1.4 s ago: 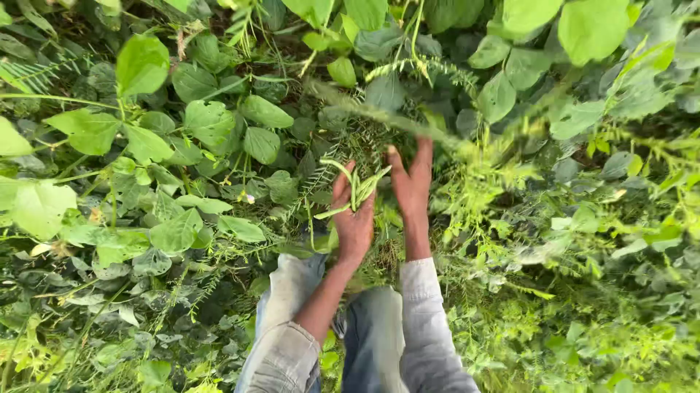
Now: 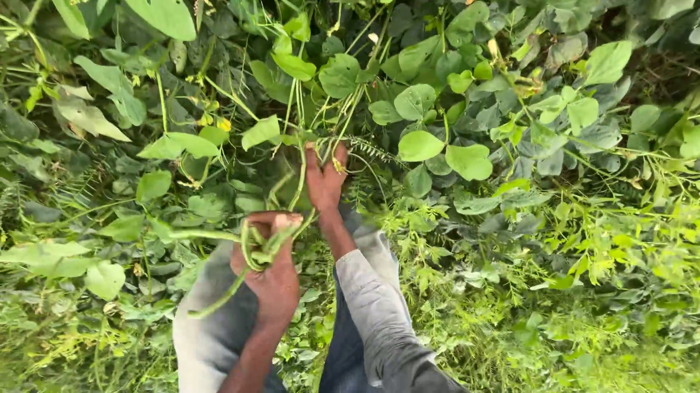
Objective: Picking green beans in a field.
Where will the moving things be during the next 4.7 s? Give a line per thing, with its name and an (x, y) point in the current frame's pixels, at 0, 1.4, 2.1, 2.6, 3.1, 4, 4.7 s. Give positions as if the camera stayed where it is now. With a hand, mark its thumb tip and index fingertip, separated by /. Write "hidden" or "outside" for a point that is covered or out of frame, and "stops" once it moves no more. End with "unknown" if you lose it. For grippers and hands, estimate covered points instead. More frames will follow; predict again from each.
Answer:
bunch of green beans: (254, 247) hidden outside hidden hidden hidden hidden
left hand: (283, 221)/(285, 218) (209, 37)/(202, 23) outside unknown
right hand: (311, 151)/(330, 140) (286, 72)/(295, 63) outside outside unknown

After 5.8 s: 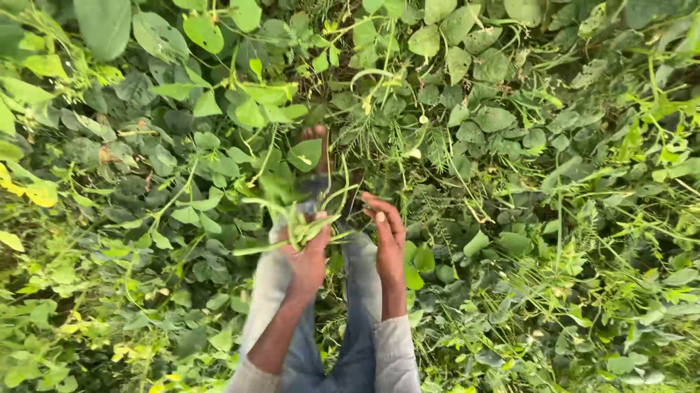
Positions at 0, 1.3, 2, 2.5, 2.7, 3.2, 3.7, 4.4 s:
bunch of green beans: (300, 227) (279, 123) (287, 129) (292, 128) (311, 135) (340, 144) (350, 160) (347, 155)
long bean vine stalk: hidden hidden (342, 5) (361, 57) (360, 71) (369, 94) (374, 105) outside
left hand: (324, 225)/(321, 219) (294, 121)/(289, 114) (300, 123)/(292, 123) (307, 125)/(295, 127) (327, 133)/(329, 130) (356, 151)/(354, 148) (367, 166)/(368, 161) (360, 168)/(361, 165)
right hand: (380, 213)/(370, 202) (335, 0)/(329, 14) (321, 32)/(325, 40) (341, 121)/(339, 126) (340, 140)/(340, 142) (355, 161)/(356, 161) (370, 167)/(372, 165) (356, 172)/(359, 171)

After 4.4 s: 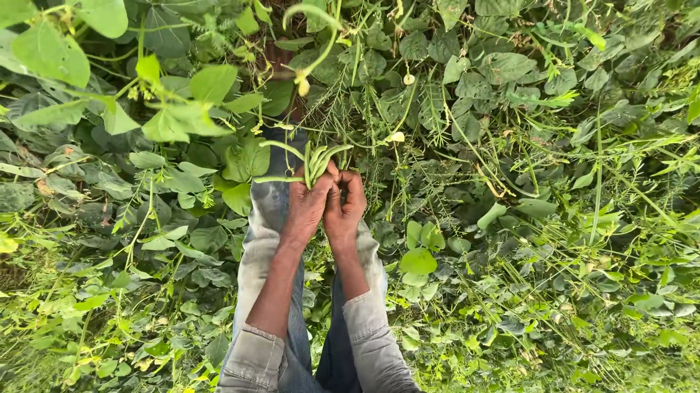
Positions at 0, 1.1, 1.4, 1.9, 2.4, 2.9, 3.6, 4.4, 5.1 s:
bunch of green beans: (314, 164) (246, 144) (222, 128) (193, 91) outside hidden hidden hidden hidden
left hand: (333, 177)/(334, 173) (261, 142)/(272, 144) (234, 116)/(243, 118) (208, 71)/(195, 66) outside unknown
right hand: (330, 181)/(333, 179) (283, 168)/(286, 159) (263, 143)/(265, 133) outside outside unknown

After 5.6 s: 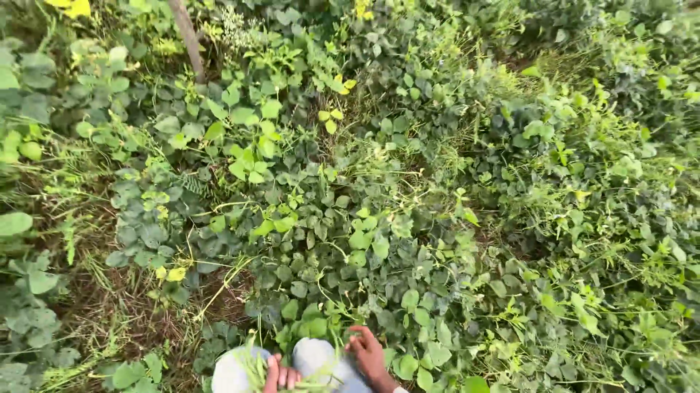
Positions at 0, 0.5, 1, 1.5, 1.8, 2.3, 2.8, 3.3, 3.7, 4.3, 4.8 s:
bunch of green beans: (268, 373) (282, 321) (245, 307) (74, 282) outside outside (47, 230) (61, 258) (74, 231) (225, 178) (255, 109)
left hand: (265, 358)/(279, 342) (284, 293)/(278, 286) (257, 305)/(265, 303) (93, 280)/(112, 272) outside outside (63, 245)/(66, 232) (85, 273)/(83, 275) (104, 241)/(101, 228) (239, 194)/(212, 194) (278, 113)/(253, 119)
right hand: (352, 337)/(350, 329) (309, 317)/(310, 310) (271, 300)/(267, 296) (119, 257)/(116, 238) (145, 273)/(152, 263) (133, 281)/(158, 272) (143, 281)/(180, 235) (249, 272)/(287, 257) (254, 251)/(288, 236) (356, 227)/(373, 222) (438, 203)/(448, 206)

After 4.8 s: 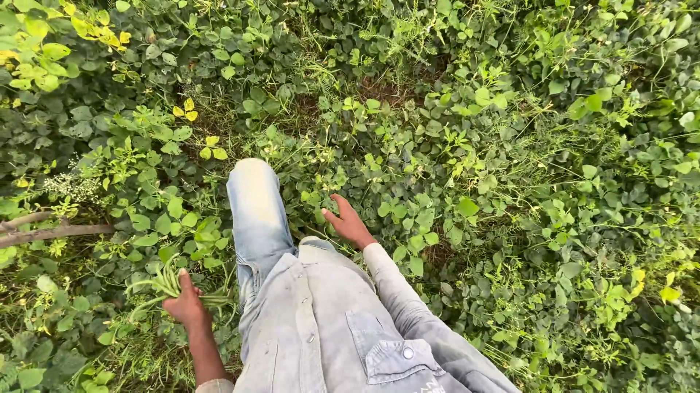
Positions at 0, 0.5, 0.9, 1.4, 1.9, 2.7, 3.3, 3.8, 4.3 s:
bunch of green beans: (170, 286) (205, 141) (272, 120) (271, 115) (274, 115) (277, 90) (256, 5) outside outside
curved green bean pod: hidden hidden hidden hidden (304, 80) (270, 44) hidden hidden hidden
left hand: (183, 272)/(176, 288) (220, 132)/(211, 140) (278, 114)/(278, 122) (278, 112)/(278, 119) (279, 111)/(280, 119) (281, 82)/(282, 93) outside/(265, 11) outside outside
right hand: (323, 210)/(332, 193) (320, 113)/(328, 106) (319, 74)/(322, 70) (322, 84)/(326, 76) (309, 84)/(309, 87) (302, 42)/(294, 46) outside outside outside

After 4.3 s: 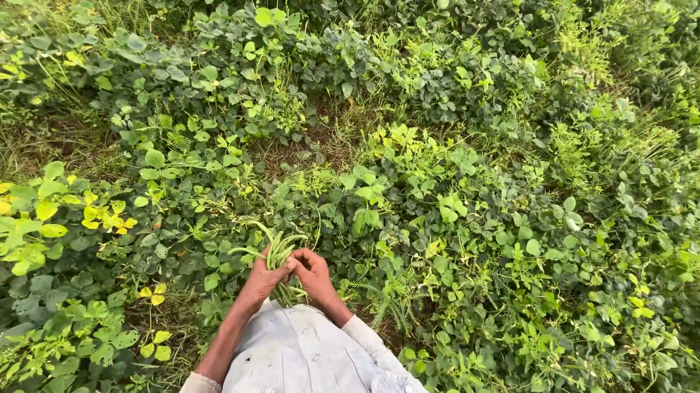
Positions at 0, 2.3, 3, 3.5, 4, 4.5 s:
bunch of green beans: (278, 255) (137, 296) (229, 207) (206, 203) (164, 195) (154, 181)
left hand: (292, 263)/(282, 242) (154, 297)/(157, 307) (242, 211)/(238, 214) (217, 204)/(218, 209) (176, 203)/(182, 205) (172, 186)/(179, 198)
right hand: (291, 260)/(289, 262) (361, 368)/(350, 368) (232, 235)/(239, 216) (206, 246)/(218, 233) (167, 232)/(182, 198) (163, 230)/(183, 198)

